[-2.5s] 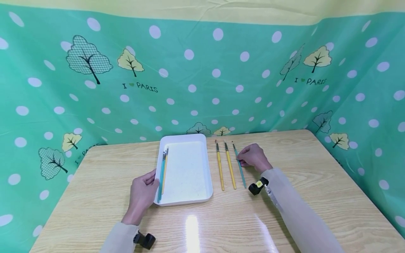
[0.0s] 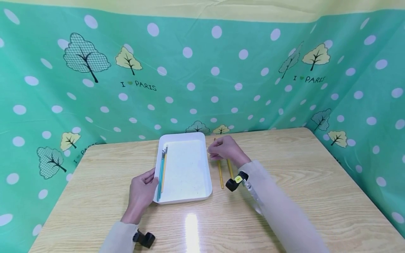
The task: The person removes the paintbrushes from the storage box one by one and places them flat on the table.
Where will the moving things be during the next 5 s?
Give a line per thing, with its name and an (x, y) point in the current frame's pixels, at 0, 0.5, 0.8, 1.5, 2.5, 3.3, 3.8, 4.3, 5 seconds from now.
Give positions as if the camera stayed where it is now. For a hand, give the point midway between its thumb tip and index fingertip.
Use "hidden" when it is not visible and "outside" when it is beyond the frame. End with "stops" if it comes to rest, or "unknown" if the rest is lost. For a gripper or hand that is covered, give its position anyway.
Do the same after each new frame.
right hand: (207, 152) (192, 155) (186, 157) (172, 166) (161, 172) (158, 174) (158, 173) (161, 171) (164, 169)

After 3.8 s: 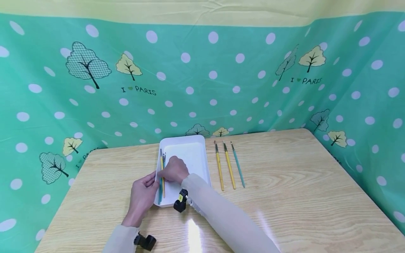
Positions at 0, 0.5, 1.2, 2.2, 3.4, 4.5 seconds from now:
thin yellow paintbrush: (163, 173) (165, 171) (168, 170) (176, 168) (197, 165) (218, 163)
right hand: (159, 176) (161, 174) (164, 171) (173, 168) (194, 164) (215, 163)

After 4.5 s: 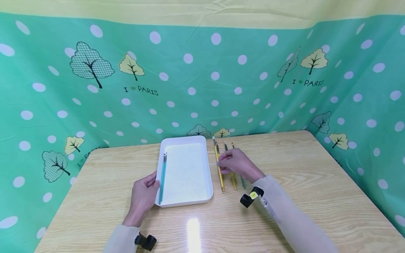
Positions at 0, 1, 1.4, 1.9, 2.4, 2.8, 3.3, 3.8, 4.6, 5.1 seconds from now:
thin yellow paintbrush: (219, 164) (241, 163) (246, 164) stops
right hand: (216, 164) (239, 163) (245, 164) (247, 166) (247, 167) (247, 167) (245, 162) (232, 157) (203, 158) (189, 161)

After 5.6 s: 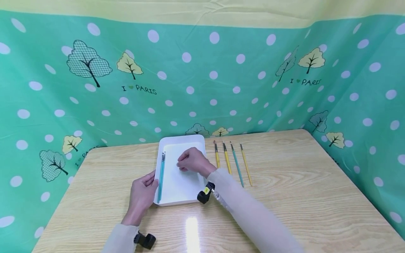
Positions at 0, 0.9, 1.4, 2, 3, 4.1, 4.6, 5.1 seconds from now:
teal paintbrush: (161, 178) (161, 178) (161, 177) (159, 177) (168, 172) (184, 168) (192, 168) (201, 167)
right hand: (174, 165) (161, 172) (158, 176) (156, 177) (164, 171) (180, 168) (188, 166) (197, 164)

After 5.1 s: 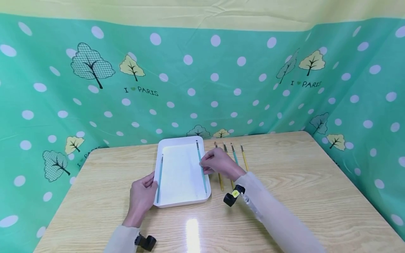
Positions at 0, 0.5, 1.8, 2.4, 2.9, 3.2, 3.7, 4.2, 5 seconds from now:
teal paintbrush: (202, 168) (213, 169) (238, 166) (253, 165) stops
right hand: (198, 165) (209, 163) (238, 160) (250, 160) (254, 160) (255, 161) (254, 163) (256, 161) (244, 154)

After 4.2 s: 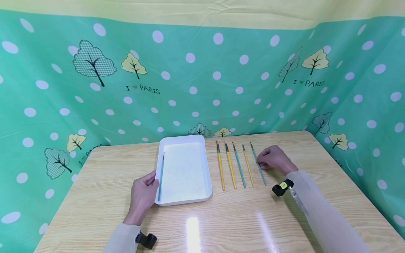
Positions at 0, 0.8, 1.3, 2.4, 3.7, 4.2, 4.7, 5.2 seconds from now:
right hand: (257, 161) (246, 154) (231, 154) (201, 157) (172, 169) (161, 174) (158, 177) (158, 179)

